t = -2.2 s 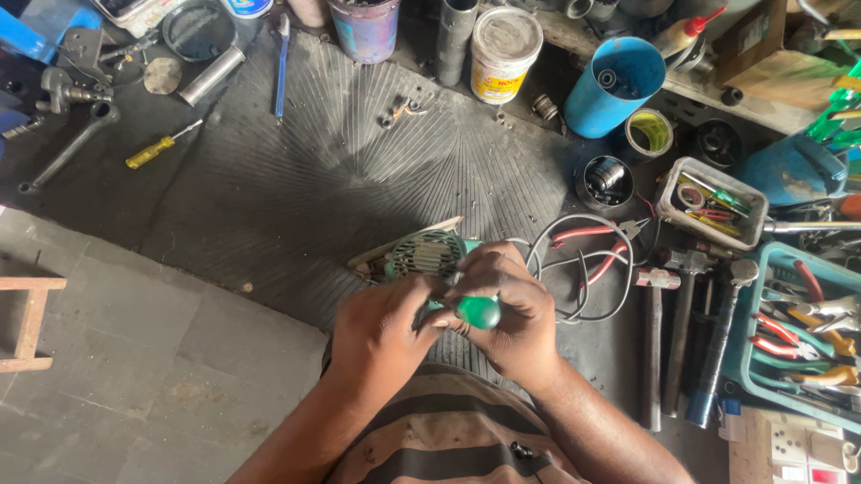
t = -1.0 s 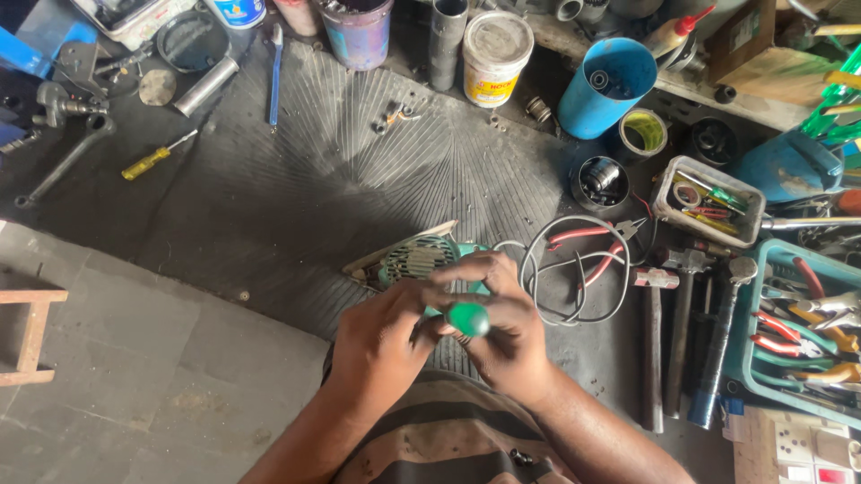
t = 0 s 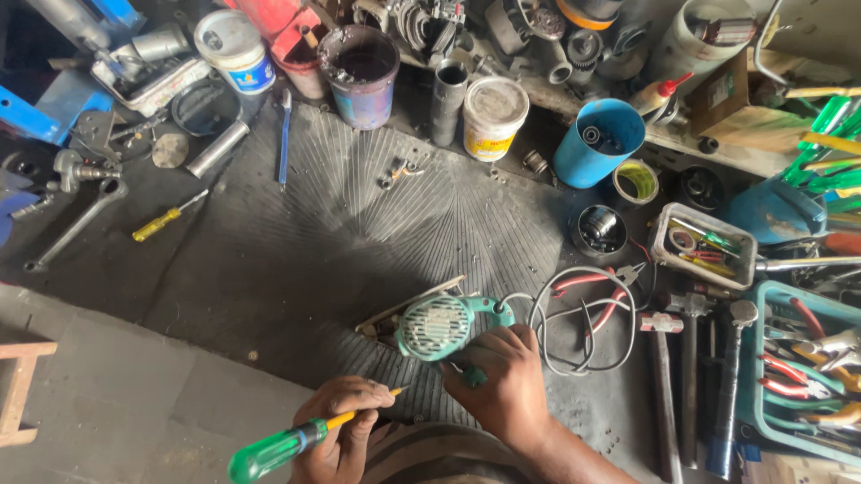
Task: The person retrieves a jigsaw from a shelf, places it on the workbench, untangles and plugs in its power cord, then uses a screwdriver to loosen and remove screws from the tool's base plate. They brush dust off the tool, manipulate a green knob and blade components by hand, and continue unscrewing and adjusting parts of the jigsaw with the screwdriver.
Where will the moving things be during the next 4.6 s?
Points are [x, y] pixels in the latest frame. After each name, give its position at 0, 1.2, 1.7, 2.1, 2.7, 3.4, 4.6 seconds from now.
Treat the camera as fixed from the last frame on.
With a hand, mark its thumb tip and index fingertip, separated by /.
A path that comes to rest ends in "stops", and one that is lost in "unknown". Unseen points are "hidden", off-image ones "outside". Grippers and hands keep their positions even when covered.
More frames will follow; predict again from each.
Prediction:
teal electric saw: [441, 327] [443, 314] [459, 310] stops
long screwdriver with green handle and yellow shaft: [307, 434] [307, 302] [393, 336] [397, 347] [394, 352] [406, 350] [421, 363]
left hand: [374, 406]/[376, 400] [382, 311]/[387, 295] [423, 328]/[427, 299] [429, 334]/[432, 308] [405, 335]/[408, 316] [427, 336]/[426, 328] [432, 338]/[439, 324]
right hand: [448, 368]/[459, 362] [479, 274]/[476, 260] [493, 318]/[491, 301] [491, 317]/[489, 306] stops

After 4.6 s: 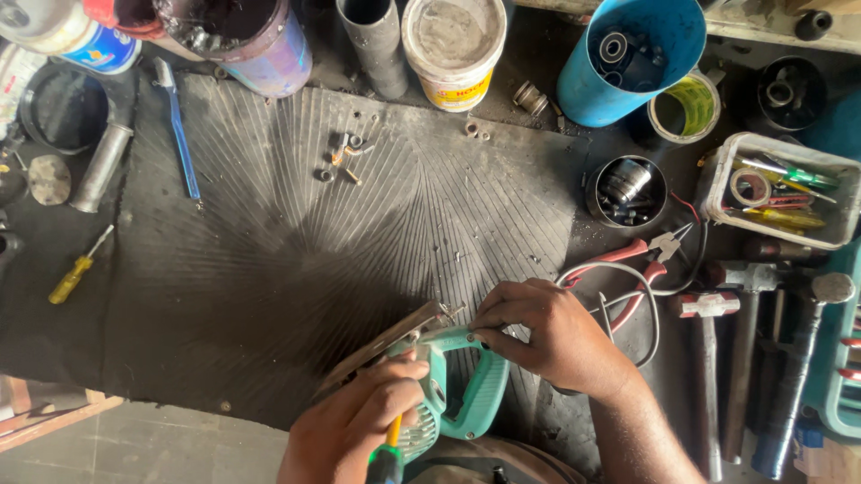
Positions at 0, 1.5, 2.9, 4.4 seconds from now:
teal electric saw: [433, 387] [450, 404] [442, 410] [417, 398]
long screwdriver with green handle and yellow shaft: [389, 450] hidden [380, 439] [372, 282]
left hand: [404, 401]/[408, 390] [436, 323]/[433, 327] [407, 327]/[400, 316] [394, 311]/[398, 289]
right hand: [482, 343]/[478, 328] outside/[295, 459] [360, 428]/[363, 398] [373, 345]/[390, 318]

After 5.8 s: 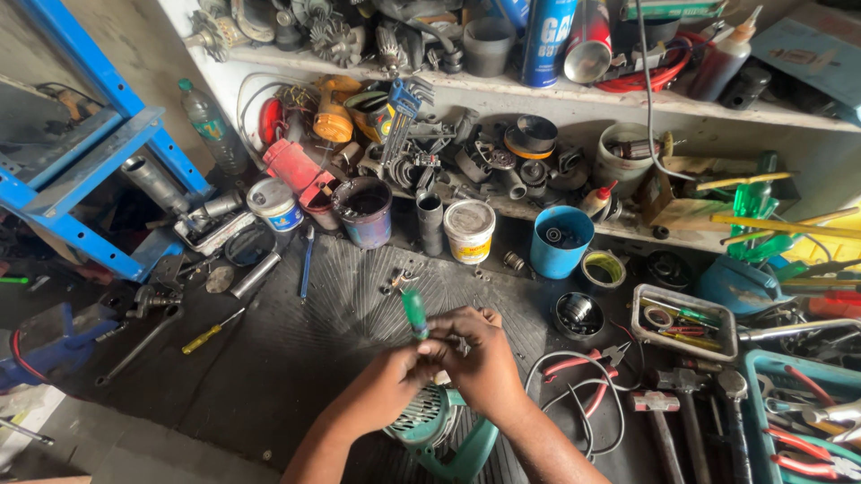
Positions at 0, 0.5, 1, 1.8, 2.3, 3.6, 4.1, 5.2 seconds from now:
teal electric saw: [433, 419] [444, 418] [445, 441] [443, 443] [443, 431] [425, 424] [425, 424] [423, 436]
long screwdriver with green handle and yellow shaft: [421, 329] [388, 345] [378, 398] [421, 430] [416, 415] outside [322, 465] [388, 398]
left hand: [438, 370]/[436, 360] [423, 364]/[422, 359] [427, 391]/[421, 384] [450, 415]/[437, 390] [452, 404]/[440, 379] [314, 445]/[317, 435] [362, 434]/[366, 408] [374, 424]/[364, 408]
right hand: [419, 354]/[425, 338] [441, 362]/[441, 338] [459, 428]/[457, 380] [456, 424]/[463, 395] [451, 418]/[444, 402] [418, 298]/[408, 296] [443, 329]/[439, 320] [438, 402]/[439, 374]

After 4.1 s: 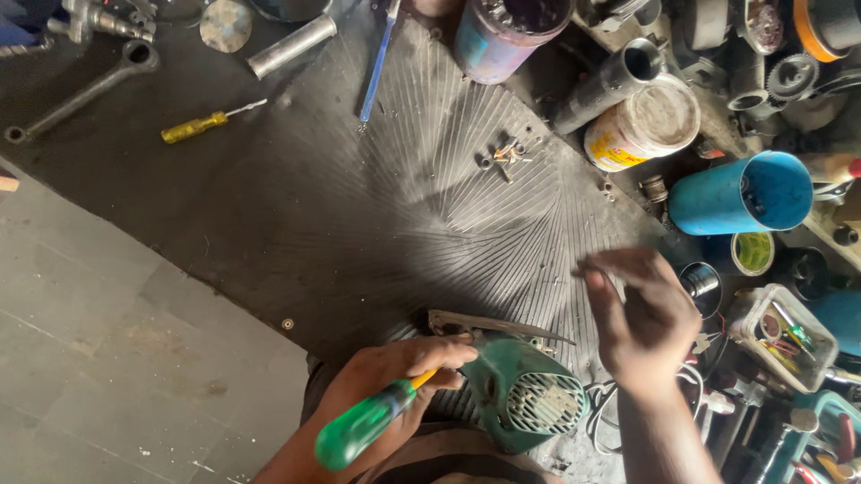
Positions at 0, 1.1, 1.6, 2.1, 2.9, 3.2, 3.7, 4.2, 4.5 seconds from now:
teal electric saw: [525, 386] [521, 402] [511, 378] [515, 410] [518, 407] [521, 381] [526, 385] [528, 397] [543, 413]
long screwdriver with green handle and yellow shaft: [390, 401] [512, 365] [507, 396] [564, 412] [547, 383] [569, 377] [550, 360] [633, 406] [677, 395]
left hand: [444, 373]/[462, 350] [478, 384]/[477, 370] [489, 365]/[498, 355] [514, 387]/[523, 372] [515, 396]/[527, 338] [498, 429]/[483, 303] [500, 412]/[505, 333] [502, 412]/[514, 335] [545, 373]/[554, 351]
right hand: [589, 276]/[591, 264] [544, 361]/[558, 330] [547, 356]/[556, 332] [544, 356]/[556, 332] outside [731, 451]/[692, 440] [714, 404]/[677, 435] [714, 444]/[677, 419] [726, 471]/[659, 404]

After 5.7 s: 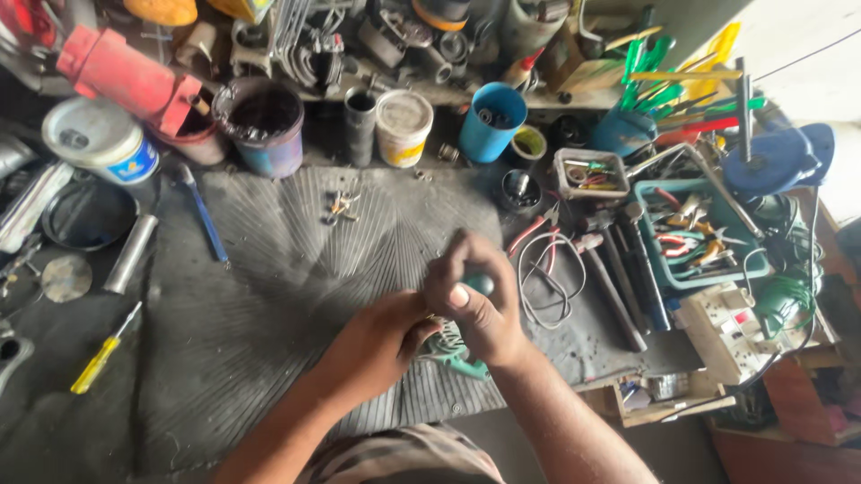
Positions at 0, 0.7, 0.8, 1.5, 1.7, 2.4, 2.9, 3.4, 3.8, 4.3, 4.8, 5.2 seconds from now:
teal electric saw: [447, 347] [450, 344] [442, 345] [449, 345] [433, 346] [450, 349] [440, 345] [440, 343] [439, 344] [438, 346] [438, 348] [428, 343]
long screwdriver with green handle and yellow shaft: [471, 288] [452, 293] [442, 288] [456, 281] [447, 293] [484, 306] [459, 286] [463, 296] [462, 298] [451, 304] [444, 301] [441, 295]
left hand: [437, 325]/[434, 305] [437, 316]/[426, 304] [439, 317]/[419, 305] [435, 316]/[431, 303] [441, 321]/[426, 310] [426, 330]/[426, 303] [418, 319]/[423, 299] [427, 316]/[436, 293] [427, 317]/[436, 293] [423, 323]/[429, 300] stops
right hand: [450, 294]/[451, 282] [446, 321]/[436, 254] [441, 345]/[443, 266] [434, 320]/[428, 276] [430, 336]/[435, 274] [426, 321]/[432, 305] [427, 313]/[433, 290] [434, 314]/[441, 301] [433, 316]/[439, 302] [429, 317]/[438, 301] [421, 320]/[433, 302] [426, 315]/[433, 300]

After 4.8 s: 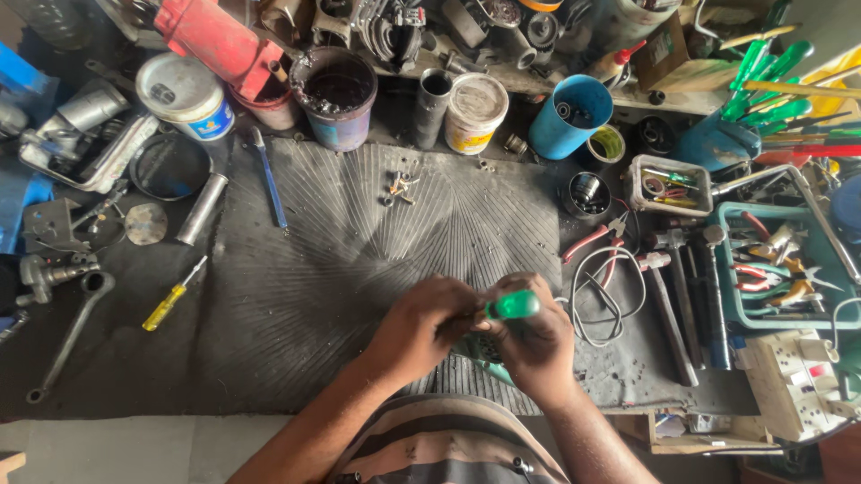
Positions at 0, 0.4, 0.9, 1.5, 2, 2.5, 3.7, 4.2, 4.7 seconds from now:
teal electric saw: [482, 350] [471, 342] [471, 332] [475, 339] [477, 340] [493, 337] [496, 344] [490, 332] [490, 332]
long screwdriver with green handle and yellow shaft: [498, 308] [495, 300] [509, 293] [515, 301] [501, 299] [579, 267] [526, 273] [275, 279] [256, 271]
left hand: [475, 324]/[476, 303] [468, 321]/[476, 301] [471, 320]/[464, 303] [443, 324]/[456, 311] [446, 319]/[451, 316] [445, 328]/[447, 323] [478, 352]/[466, 338] [264, 316]/[250, 318] [272, 322]/[264, 319]
right hand: [471, 323]/[486, 307] [476, 318]/[487, 305] [488, 300]/[491, 288] [490, 313]/[494, 299] [490, 316]/[487, 307] [554, 294]/[547, 282] [497, 306]/[510, 291] [605, 281]/[621, 265] outside

